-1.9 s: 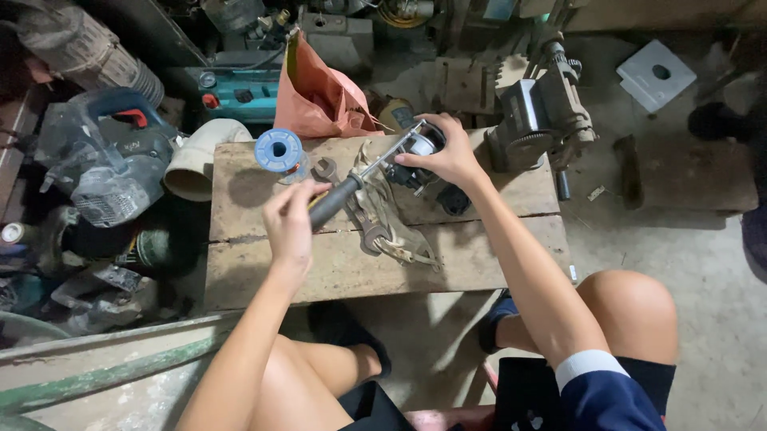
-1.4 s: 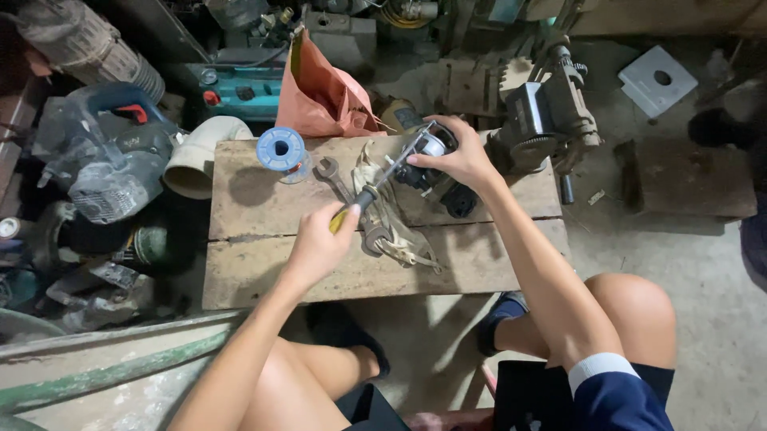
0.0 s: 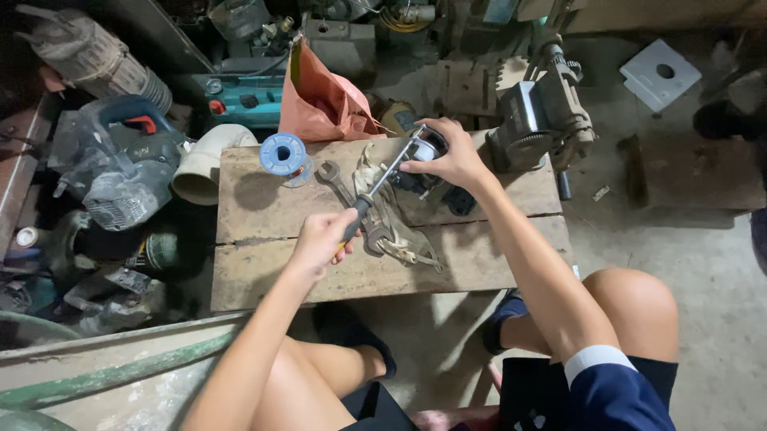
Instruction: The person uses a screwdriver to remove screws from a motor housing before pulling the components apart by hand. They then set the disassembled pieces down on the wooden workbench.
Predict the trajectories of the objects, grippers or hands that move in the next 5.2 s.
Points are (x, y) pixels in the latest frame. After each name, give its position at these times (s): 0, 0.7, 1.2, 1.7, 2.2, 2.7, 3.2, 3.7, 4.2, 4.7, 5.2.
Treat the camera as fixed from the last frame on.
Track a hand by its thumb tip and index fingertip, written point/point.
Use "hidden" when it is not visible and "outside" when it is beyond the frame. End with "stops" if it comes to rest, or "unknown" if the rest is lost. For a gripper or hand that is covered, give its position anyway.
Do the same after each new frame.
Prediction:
screwdriver with black and yellow handle: (366, 200) (358, 197) (363, 204) (360, 197) (352, 188) (366, 199) (348, 177) (326, 179) (394, 164) stops
left hand: (354, 211)/(357, 232) (350, 216)/(334, 206) (323, 200)/(342, 215) (358, 216)/(344, 219) (347, 207)/(335, 194) (353, 206)/(360, 226) (329, 190)/(325, 179) (332, 189)/(319, 201) (332, 185)/(327, 190) (324, 220)/(319, 213) (409, 174)/(404, 171)
right hand: (406, 170)/(418, 125) (403, 172)/(417, 127) (402, 170)/(417, 128) (404, 171)/(418, 125) (407, 170)/(422, 127) (407, 171)/(420, 126) (400, 172)/(416, 128) (396, 179)/(411, 126) (360, 211)/(354, 179) (343, 246)/(331, 221) (454, 185)/(457, 162)

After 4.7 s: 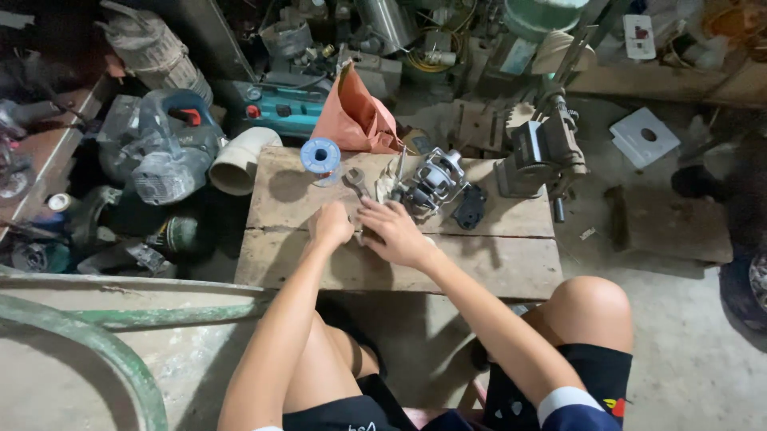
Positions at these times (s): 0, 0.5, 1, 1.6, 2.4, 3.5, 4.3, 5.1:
small electric motor with silver housing: (434, 182) (452, 175) stops
left hand: (344, 223)/(340, 216) (431, 186)/(427, 183) (455, 188)/(451, 183) (453, 190)/(447, 187) (456, 190)/(452, 187) (457, 189)/(452, 186) (462, 181)/(457, 173) (463, 179)/(458, 178)
right hand: (365, 242)/(357, 219) (470, 200)/(474, 182) (462, 199)/(471, 173) (453, 211)/(468, 174) (454, 207)/(470, 170) (455, 214)/(469, 172) stops

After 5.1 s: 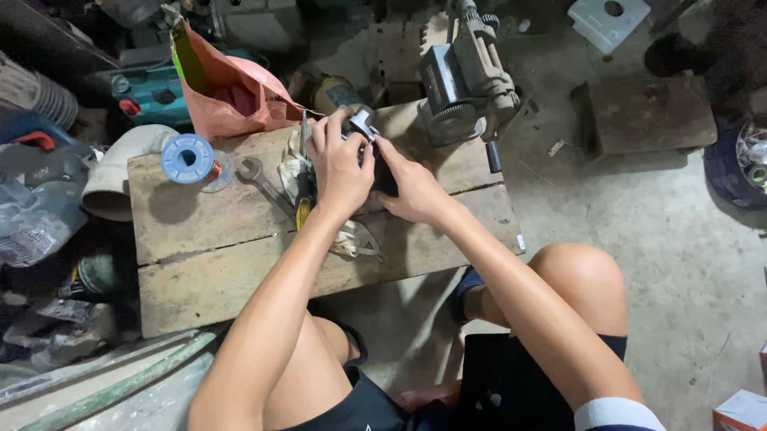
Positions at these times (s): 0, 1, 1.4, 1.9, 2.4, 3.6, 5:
screwdriver with black and yellow handle: (304, 171) (301, 180) (268, 192) (290, 227) (277, 224) (268, 229) (273, 229)
small electric motor with silver housing: (355, 139) (336, 151) (347, 145) (344, 149) stops
left hand: (370, 147)/(364, 147) (319, 201)/(297, 201) (274, 204)/(256, 212) (284, 234)/(268, 235) (270, 235)/(256, 235) (262, 236)/(249, 236) (261, 242)/(247, 243)
right hand: (377, 197)/(376, 132) (354, 189)/(356, 125) (360, 171)/(384, 138) (366, 170)/(374, 127) (359, 167)/(371, 136) stops

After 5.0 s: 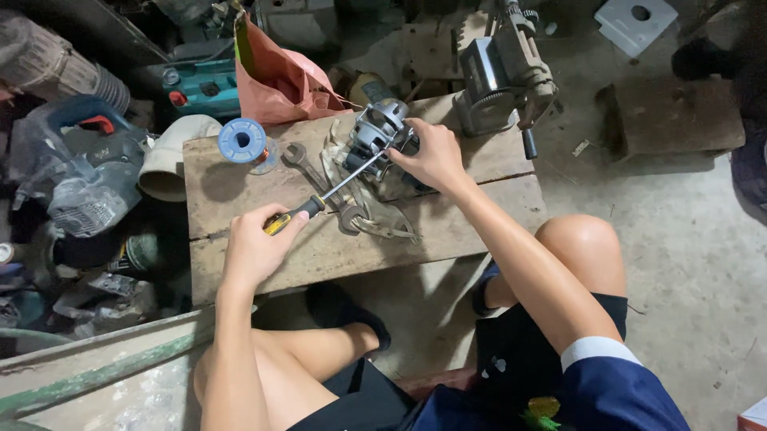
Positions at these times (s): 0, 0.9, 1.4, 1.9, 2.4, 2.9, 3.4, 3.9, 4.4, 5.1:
right hand: (391, 153)/(406, 121) (390, 153)/(405, 118) (391, 154)/(405, 120) (391, 154)/(404, 120) (392, 159)/(401, 120) (421, 138)/(424, 137) (408, 143)/(408, 149) (410, 140)/(409, 146) stops

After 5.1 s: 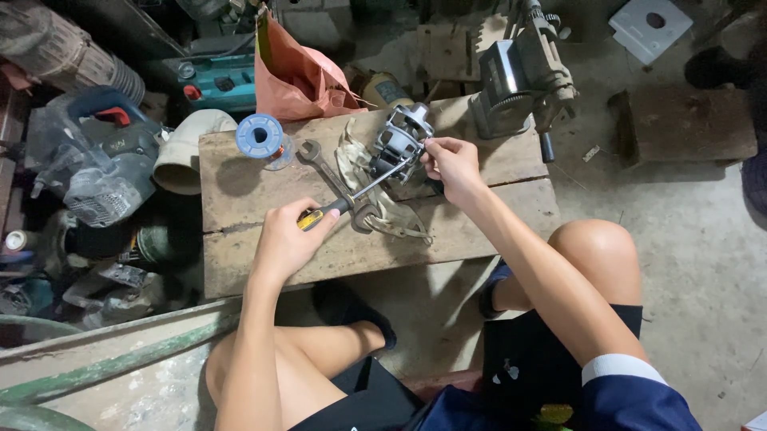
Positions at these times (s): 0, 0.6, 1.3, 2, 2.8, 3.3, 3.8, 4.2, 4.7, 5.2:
screwdriver with black and yellow handle: (346, 202) (357, 202) (362, 205) (361, 204) (362, 192) (362, 192) (372, 206) (370, 203) (358, 197) (367, 199)
left hand: (336, 214)/(323, 212) (346, 216)/(330, 213) (349, 219)/(335, 221) (350, 217)/(337, 221) (334, 213)/(338, 200) (343, 217)/(337, 205) (351, 220)/(358, 239) (359, 229)/(353, 220) (309, 204)/(323, 207) (356, 229)/(350, 207)
right hand: (427, 141)/(422, 144) (431, 141)/(426, 143) (429, 141)/(432, 147) (429, 138)/(428, 148) (423, 150)/(434, 127) (422, 149)/(435, 127) (421, 149)/(434, 125) (419, 150)/(434, 125) (419, 155)/(432, 125) (426, 150)/(442, 122)

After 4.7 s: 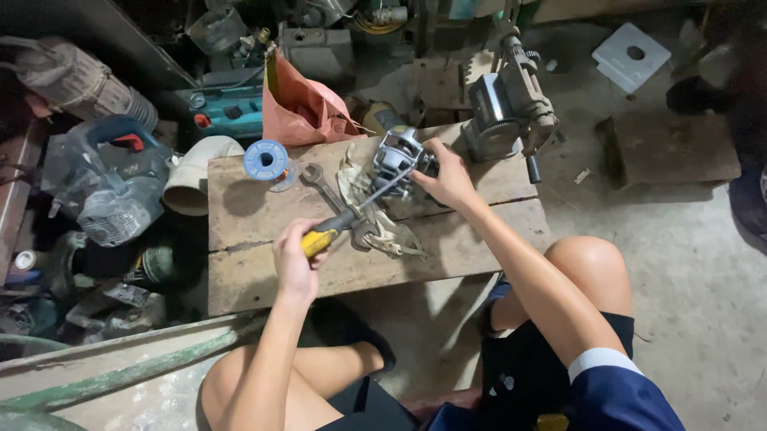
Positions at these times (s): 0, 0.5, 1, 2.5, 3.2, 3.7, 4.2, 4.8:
screwdriver with black and yellow handle: (354, 213) (362, 214) (347, 209) (347, 191) (366, 206) (352, 188) (359, 206) (371, 214)
left hand: (307, 220)/(320, 223) (352, 243)/(346, 222) (330, 218)/(320, 224) (338, 215)/(316, 196) (350, 222)/(355, 231) (316, 206)/(314, 189) (327, 208)/(338, 217) (357, 244)/(350, 218)
right hand: (411, 174)/(423, 146) (418, 170)/(432, 144) (407, 170)/(427, 148) (417, 166)/(432, 155) (426, 168)/(438, 155) (424, 172)/(439, 154) stops

